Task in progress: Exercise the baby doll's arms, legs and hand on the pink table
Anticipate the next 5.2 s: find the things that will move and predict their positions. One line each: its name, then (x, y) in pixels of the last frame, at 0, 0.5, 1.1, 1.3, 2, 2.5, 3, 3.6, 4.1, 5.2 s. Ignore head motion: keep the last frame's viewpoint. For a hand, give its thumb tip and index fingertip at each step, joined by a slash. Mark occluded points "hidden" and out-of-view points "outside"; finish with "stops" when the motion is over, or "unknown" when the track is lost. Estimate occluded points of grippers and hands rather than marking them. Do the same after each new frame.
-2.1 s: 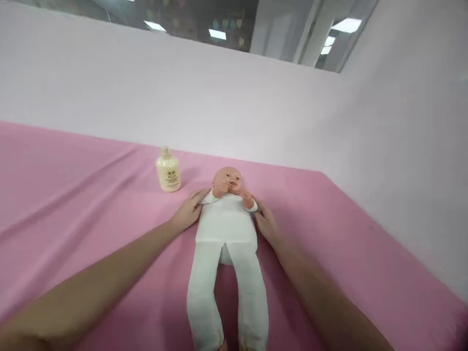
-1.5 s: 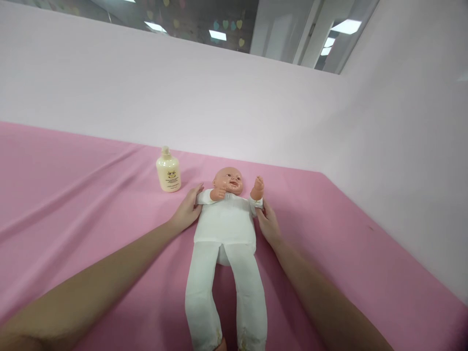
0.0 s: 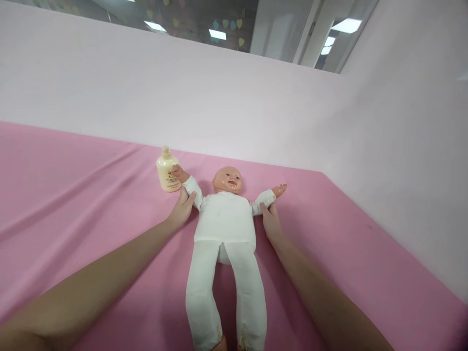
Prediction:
left hand: (195, 191)/(194, 182) (203, 201)/(213, 189) (204, 199)/(206, 184) (200, 195)/(198, 183) (206, 203)/(212, 189) (206, 201)/(208, 187) (200, 196)/(196, 191) (200, 198)/(201, 186) (201, 198)/(202, 186) (201, 198)/(202, 190)
right hand: (261, 201)/(271, 189) (255, 210)/(248, 197) (256, 207)/(252, 196) (261, 202)/(262, 193) (255, 211)/(247, 197) (255, 207)/(253, 191) (263, 202)/(266, 200) (257, 204)/(256, 193) (254, 207)/(256, 192) (253, 207)/(256, 194)

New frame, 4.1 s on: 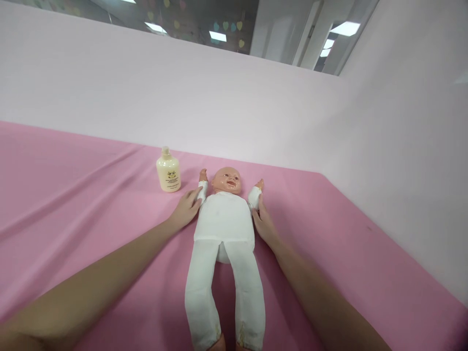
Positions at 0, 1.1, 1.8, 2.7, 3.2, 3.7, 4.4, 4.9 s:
left hand: (201, 198)/(202, 186) (201, 199)/(202, 191) (201, 201)/(202, 186) (204, 202)/(199, 184) (203, 205)/(203, 189) (198, 204)/(200, 197) (203, 205)/(199, 202) (203, 209)/(201, 205)
right hand: (253, 207)/(256, 193) (253, 207)/(255, 194) (253, 208)/(257, 193) (252, 210)/(258, 189) (253, 211)/(256, 193) (256, 211)/(259, 209) (259, 215)/(266, 215) (260, 216)/(265, 216)

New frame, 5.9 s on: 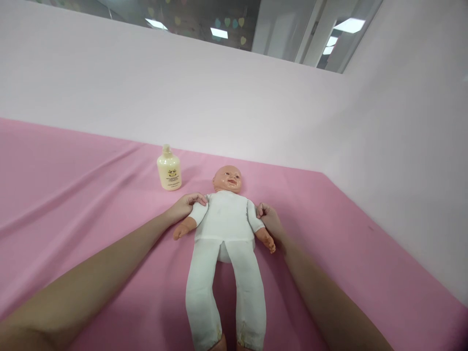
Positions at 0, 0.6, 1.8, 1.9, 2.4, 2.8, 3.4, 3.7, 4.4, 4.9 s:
left hand: (200, 209)/(204, 204) (206, 204)/(209, 193) (206, 196)/(206, 188) (206, 195)/(206, 188) (204, 197)/(203, 190) stops
right hand: (260, 218)/(262, 214) (256, 217)/(255, 212) (257, 207)/(257, 203) (258, 206)/(259, 203) (260, 201)/(262, 197) (258, 202)/(262, 194) (256, 205)/(256, 193) stops

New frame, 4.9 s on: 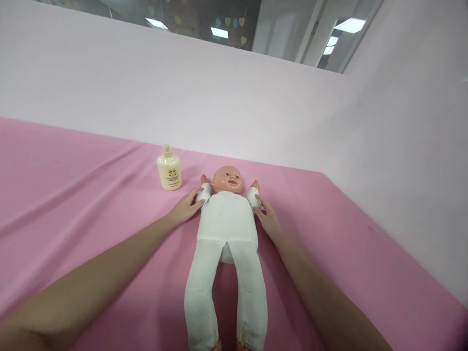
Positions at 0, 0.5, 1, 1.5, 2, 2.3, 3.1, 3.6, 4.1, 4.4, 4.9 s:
left hand: (204, 199)/(204, 189) (205, 200)/(204, 187) (205, 200)/(203, 185) (204, 202)/(205, 186) (200, 204)/(205, 200) (199, 204)/(205, 200) (203, 197)/(202, 187) (201, 195)/(203, 187) (205, 198)/(205, 190) (204, 198)/(205, 190) (204, 200)/(202, 185)
right hand: (255, 206)/(256, 194) (255, 208)/(255, 194) (254, 209)/(256, 196) (255, 209)/(256, 199) (258, 212)/(261, 208) (258, 213)/(261, 208) (257, 204)/(260, 197) (259, 203)/(259, 199) (257, 206)/(254, 200) (255, 206)/(254, 199) (254, 208)/(257, 194)

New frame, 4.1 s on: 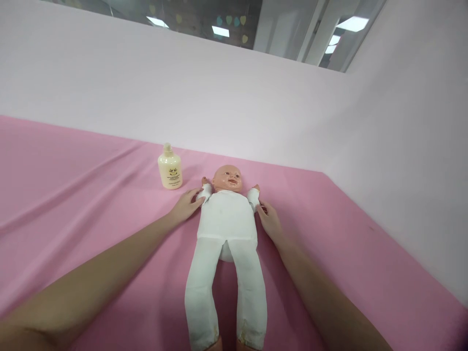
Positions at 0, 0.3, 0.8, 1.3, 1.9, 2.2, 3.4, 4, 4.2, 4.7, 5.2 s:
left hand: (205, 197)/(205, 189) (205, 197)/(205, 189) (205, 199)/(202, 184) (202, 202)/(203, 200) (204, 200)/(203, 185) (204, 196)/(199, 182) (203, 195)/(205, 187) (204, 197)/(204, 187) (205, 197)/(204, 187) (206, 198)/(203, 185) (204, 200)/(206, 191)
right hand: (258, 205)/(254, 199) (255, 205)/(254, 199) (254, 207)/(258, 194) (256, 210)/(258, 208) (256, 206)/(255, 198) (259, 204)/(266, 193) (257, 206)/(259, 193) stops

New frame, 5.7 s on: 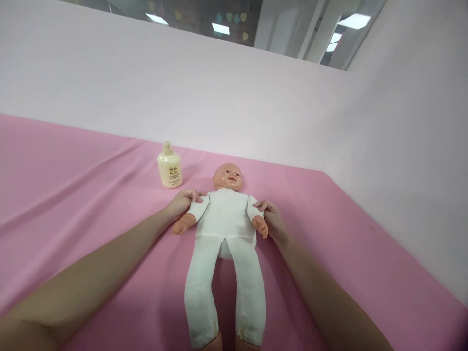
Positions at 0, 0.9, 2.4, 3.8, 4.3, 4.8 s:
left hand: (203, 201)/(195, 202) (205, 207)/(200, 207) (200, 210)/(204, 206) (205, 192)/(208, 192) (204, 191)/(205, 181) (207, 192)/(206, 178)
right hand: (258, 209)/(261, 212) (259, 212)/(260, 216) (256, 213)/(248, 206) (258, 207)/(255, 195) unknown

